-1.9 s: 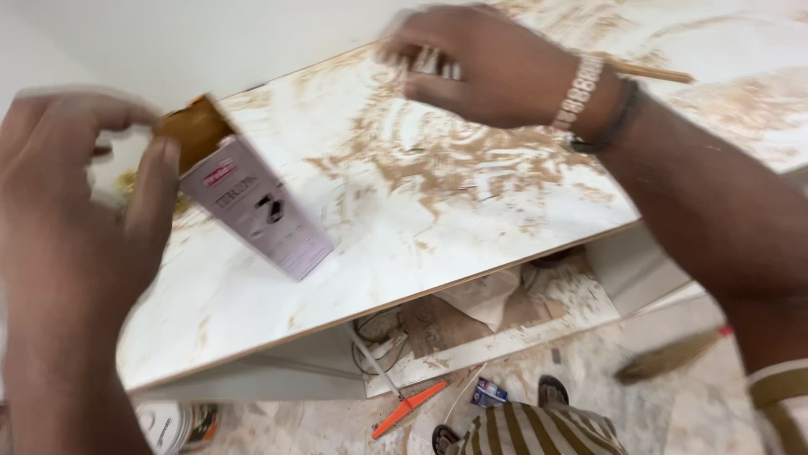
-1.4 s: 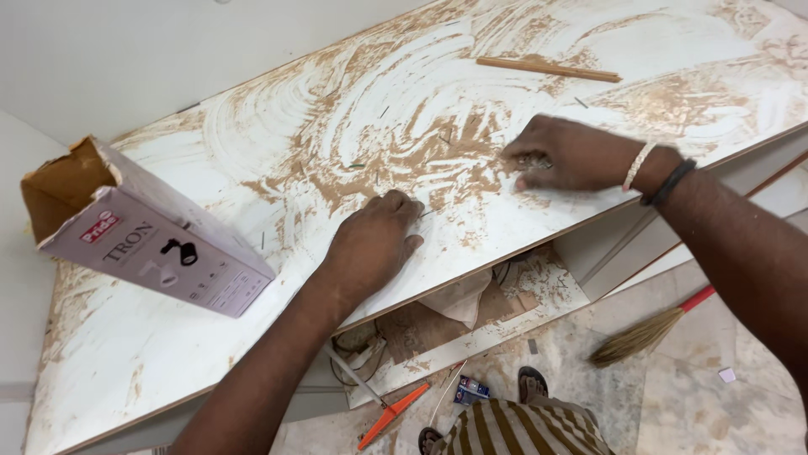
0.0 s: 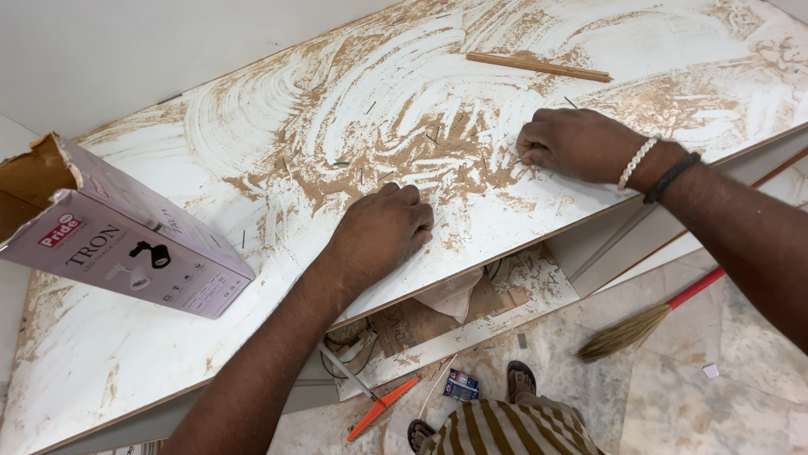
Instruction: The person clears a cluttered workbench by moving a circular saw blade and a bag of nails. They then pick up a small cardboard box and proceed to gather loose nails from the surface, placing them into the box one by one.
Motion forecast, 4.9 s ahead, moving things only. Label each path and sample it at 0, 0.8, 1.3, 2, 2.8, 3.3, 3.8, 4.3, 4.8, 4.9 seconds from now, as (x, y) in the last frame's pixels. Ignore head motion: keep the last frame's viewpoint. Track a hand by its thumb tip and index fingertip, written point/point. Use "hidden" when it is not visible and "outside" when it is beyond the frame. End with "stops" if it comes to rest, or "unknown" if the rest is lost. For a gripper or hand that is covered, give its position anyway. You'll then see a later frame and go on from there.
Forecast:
left hand: (429, 238)/(419, 229) (402, 158)/(451, 162) (418, 244)/(407, 237) (370, 218)/(351, 207) outside (354, 169)/(349, 166) (365, 196)/(361, 195) (346, 229)/(342, 220) (21, 174)/outside (39, 155)/(13, 150)
right hand: (524, 162)/(531, 156) (448, 173)/(445, 156) (538, 172)/(547, 165) (510, 140)/(519, 130) (117, 116)/(101, 90) (395, 196)/(390, 191) (391, 163)/(389, 163) (31, 134)/(13, 101) (406, 183)/(412, 168) (415, 188)/(426, 176)

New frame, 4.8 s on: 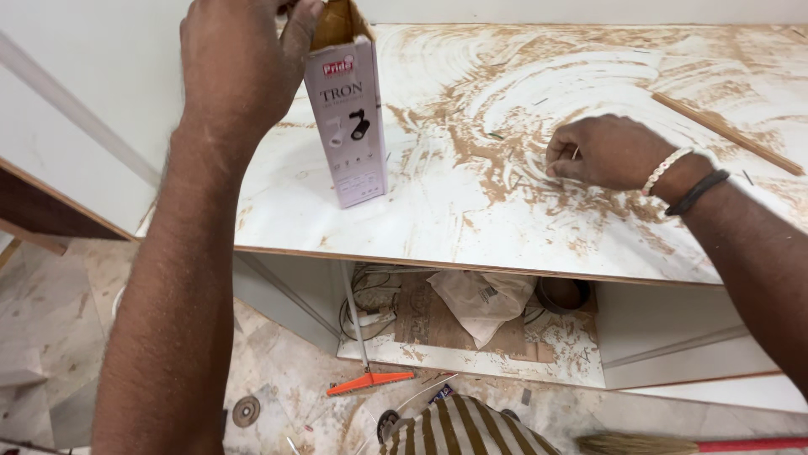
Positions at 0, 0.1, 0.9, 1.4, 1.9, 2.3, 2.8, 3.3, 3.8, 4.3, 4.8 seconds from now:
left hand: (312, 12)/(295, 0) (340, 0)/outside (509, 194)/(498, 187) (515, 199)/(496, 187) (510, 178)/(506, 151) (495, 173)/(499, 158) (522, 187)/(511, 174) (513, 200)/(506, 197) (511, 252)/(507, 230) (506, 273)/(494, 259) (482, 272)/(494, 267)
right hand: (548, 175)/(556, 165) (551, 183)/(564, 178) (613, 142)/(615, 139) (594, 147)/(606, 151) (590, 140)/(598, 139) (590, 154)/(588, 153) (589, 214)/(594, 206) (591, 256)/(593, 247) (601, 281)/(588, 258) (598, 290)/(604, 277) (601, 293)/(608, 278)

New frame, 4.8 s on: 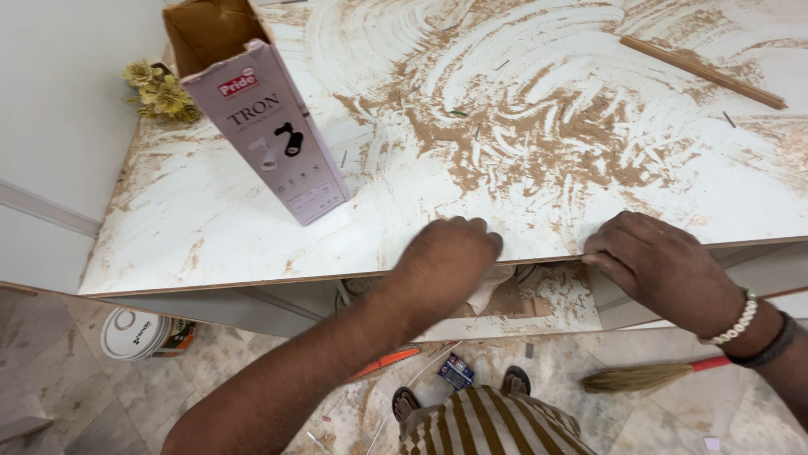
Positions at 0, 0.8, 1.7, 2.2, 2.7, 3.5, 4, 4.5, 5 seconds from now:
pink cardboard box: (260, 116) (260, 116) (260, 116) (238, 126) (182, 168) (191, 158) (189, 171) (374, 249) outside
thin wooden stick: (702, 72) (702, 72) (758, 39) hidden hidden hidden hidden (799, 96) (799, 96)
left hand: (466, 266)/(477, 258) (186, 33)/outside (352, 208)/(301, 194) (292, 147)/(212, 152) (239, 206)/(184, 203) (267, 226)/(197, 219) (268, 226)/(211, 225) (464, 307)/(414, 284) (594, 433)/(574, 383)
right hand: (592, 269)/(597, 251) outside (755, 97)/(767, 88) unknown

